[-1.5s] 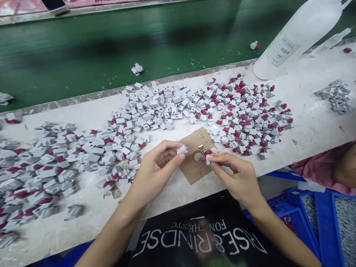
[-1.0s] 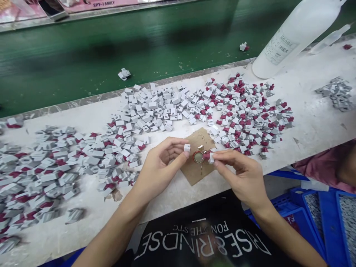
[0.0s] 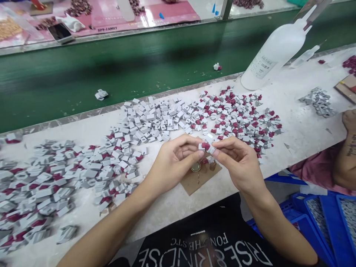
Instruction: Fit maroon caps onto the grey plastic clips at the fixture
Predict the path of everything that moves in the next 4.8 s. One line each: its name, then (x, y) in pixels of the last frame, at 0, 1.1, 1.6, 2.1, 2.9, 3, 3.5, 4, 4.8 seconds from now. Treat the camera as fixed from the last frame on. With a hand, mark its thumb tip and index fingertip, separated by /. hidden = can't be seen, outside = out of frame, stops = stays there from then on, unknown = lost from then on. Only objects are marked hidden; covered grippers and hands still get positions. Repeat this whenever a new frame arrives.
grey plastic clip: (201, 147) (158, 67) outside stops
grey clip with maroon cap: (209, 148) (162, 67) (3, 107) stops
grey clip with maroon cap: (217, 67) (193, 66) (193, 85) (209, 146) (203, 167) (203, 168) (205, 167) (210, 159) (215, 136)
grey plastic clip: hidden hidden hidden hidden (186, 156) (186, 157) (177, 150) (183, 148) (203, 134)
left hand: (209, 153)/(208, 146) (174, 78)/(169, 78) (167, 111)/(171, 108) (169, 127)/(171, 126) (179, 160)/(183, 157) (182, 160)/(188, 154) (176, 154)/(179, 151) (189, 153)/(187, 147) (209, 142)/(206, 137)
right hand: (211, 150)/(212, 147) (188, 67)/(190, 61) (188, 92)/(191, 91) (214, 152)/(210, 145) (204, 173)/(203, 168) (204, 172)/(205, 169) (204, 172)/(206, 168) (215, 159)/(214, 158) (221, 138)/(217, 133)

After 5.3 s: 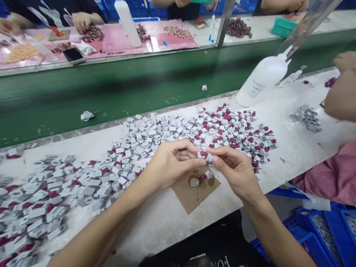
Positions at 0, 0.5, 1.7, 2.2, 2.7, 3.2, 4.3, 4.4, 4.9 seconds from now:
grey clip with maroon cap: (207, 156) (170, 96) (22, 129) stops
grey plastic clip: (200, 155) (166, 95) (16, 130) stops
grey clip with maroon cap: (204, 88) (204, 88) (206, 176) (205, 185) (199, 188) (202, 186) (221, 166) (221, 167) (227, 171)
grey plastic clip: hidden hidden hidden hidden (169, 168) (173, 178) (219, 166) (218, 167) (224, 171)
left hand: (208, 162)/(203, 160) (171, 102)/(168, 100) (205, 166)/(205, 174) (169, 159)/(173, 151) (173, 164)/(173, 160) (178, 173)/(181, 167) (212, 169)/(209, 163) stops
right hand: (209, 155)/(205, 153) (205, 101)/(203, 96) (210, 175)/(205, 171) (213, 184)/(209, 186) (208, 186)/(205, 189) (208, 186)/(204, 188) (212, 162)/(212, 162) stops

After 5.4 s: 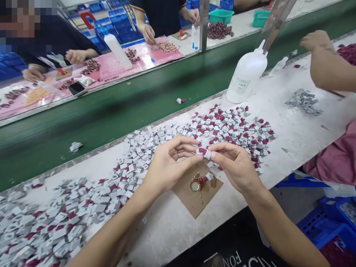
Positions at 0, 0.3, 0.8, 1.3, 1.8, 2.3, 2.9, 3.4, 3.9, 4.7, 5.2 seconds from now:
grey clip with maroon cap: (205, 153) (167, 122) (152, 115) (131, 128) stops
grey plastic clip: hidden (163, 122) (148, 115) (128, 129) stops
grey clip with maroon cap: (180, 101) (180, 101) (162, 103) (170, 154) (197, 175) (191, 184) (187, 183) (186, 183) (177, 171) (172, 166) (141, 149)
grey plastic clip: hidden hidden hidden hidden (160, 154) (176, 182) (166, 182) (168, 183) (164, 173) (170, 164) (142, 148)
left hand: (206, 157)/(200, 145) (172, 125)/(171, 121) (156, 118)/(155, 115) (167, 140)/(168, 138) (173, 154)/(174, 152) (181, 185)/(185, 181) (180, 185)/(177, 179) (179, 185)/(182, 182) (189, 170)/(185, 162) (198, 167)/(192, 159) (183, 155)/(177, 149)
right hand: (207, 153)/(206, 151) (192, 119)/(188, 113) (168, 107)/(164, 104) (196, 154)/(198, 147) (212, 175)/(213, 165) (210, 182)/(205, 180) (205, 181)/(199, 180) (204, 181)/(198, 180) (204, 159)/(205, 156) (193, 160)/(194, 155) (178, 152)/(181, 146)

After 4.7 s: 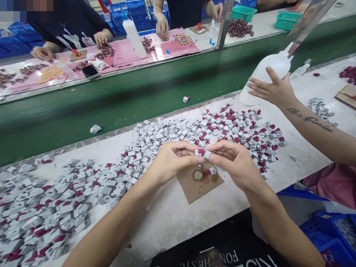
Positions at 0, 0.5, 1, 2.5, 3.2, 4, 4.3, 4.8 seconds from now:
grey clip with maroon cap: (205, 154) (193, 141) (149, 111) (35, 145) stops
grey plastic clip: (198, 153) (187, 140) (145, 111) (31, 147) stops
grey clip with maroon cap: (186, 99) (186, 99) (166, 104) (213, 164) (204, 176) (209, 157) (210, 156) (204, 156)
grey plastic clip: hidden hidden hidden hidden (183, 174) (198, 157) (200, 155) (196, 155)
left hand: (209, 162)/(202, 154) (195, 149)/(188, 143) (150, 114)/(147, 113) (178, 132)/(181, 133) (184, 176)/(187, 175) (207, 163)/(203, 156) (208, 161)/(204, 154) (206, 161)/(201, 158)
right hand: (204, 155)/(205, 151) (190, 145)/(193, 140) (169, 106)/(165, 103) (214, 166)/(215, 162) (209, 178)/(204, 180) (213, 158)/(214, 156) (214, 156)/(215, 154) (207, 155)/(206, 154)

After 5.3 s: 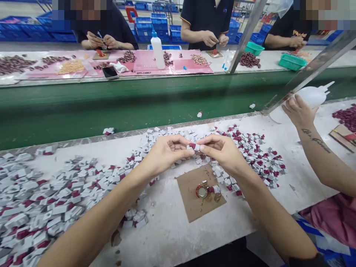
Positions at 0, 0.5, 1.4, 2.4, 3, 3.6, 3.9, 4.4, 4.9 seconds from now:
grey clip with maroon cap: (195, 147) (167, 135) (149, 104) (65, 127) stops
grey plastic clip: (189, 147) (165, 136) (144, 104) (60, 128) stops
grey clip with maroon cap: (199, 115) (199, 115) (175, 117) (210, 196) (208, 193) (220, 159) (217, 160) (210, 159) (174, 122)
grey plastic clip: hidden hidden hidden hidden (187, 136) (206, 157) (206, 156) (204, 159) (169, 123)
grey clip with maroon cap: (252, 106) (252, 106) (252, 106) (252, 106) (252, 106) (252, 106) (252, 106) (252, 106) (184, 115)
left hand: (198, 155)/(193, 148) (187, 150)/(183, 144) (162, 115)/(155, 113) (178, 139)/(180, 137) (188, 142)/(189, 137) (211, 163)/(210, 156) (212, 163)/(209, 157) (211, 166)/(206, 161) (175, 126)/(171, 124)
right hand: (194, 147)/(196, 144) (181, 143)/(183, 141) (176, 118)/(175, 116) (217, 197)/(213, 199) (214, 195)/(210, 198) (222, 162)/(223, 158) (219, 161)/(219, 159) (210, 163)/(209, 160) (185, 116)/(185, 115)

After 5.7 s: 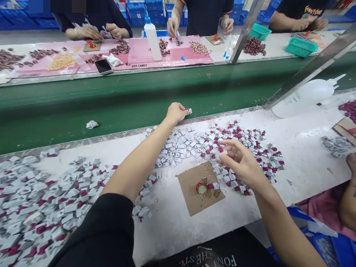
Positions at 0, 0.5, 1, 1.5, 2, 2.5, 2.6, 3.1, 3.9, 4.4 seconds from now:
grey clip with maroon cap: (189, 111) (184, 112) (187, 118) (179, 129) (168, 162) (165, 167) (166, 168) hidden hidden hidden
grey clip with maroon cap: (222, 150) (222, 167) (220, 167) (219, 166) (220, 161) (218, 166) (220, 168) (218, 175) (220, 181) (213, 195)
left hand: (190, 114)/(186, 113) (181, 118)/(179, 115) (187, 120)/(186, 117) (180, 133)/(183, 132) (164, 163)/(166, 162) (164, 169)/(167, 167) (167, 170)/(169, 166) (175, 167)/(173, 160) (183, 172)/(185, 166) (190, 189)/(197, 183)
right hand: (218, 154)/(219, 147) (216, 170)/(222, 166) (214, 172)/(216, 165) (218, 167)/(218, 166) (214, 161)/(212, 160) (219, 166)/(218, 165) (220, 167)/(219, 166) (221, 173)/(219, 171) (221, 181)/(221, 178) (219, 195)/(212, 195)

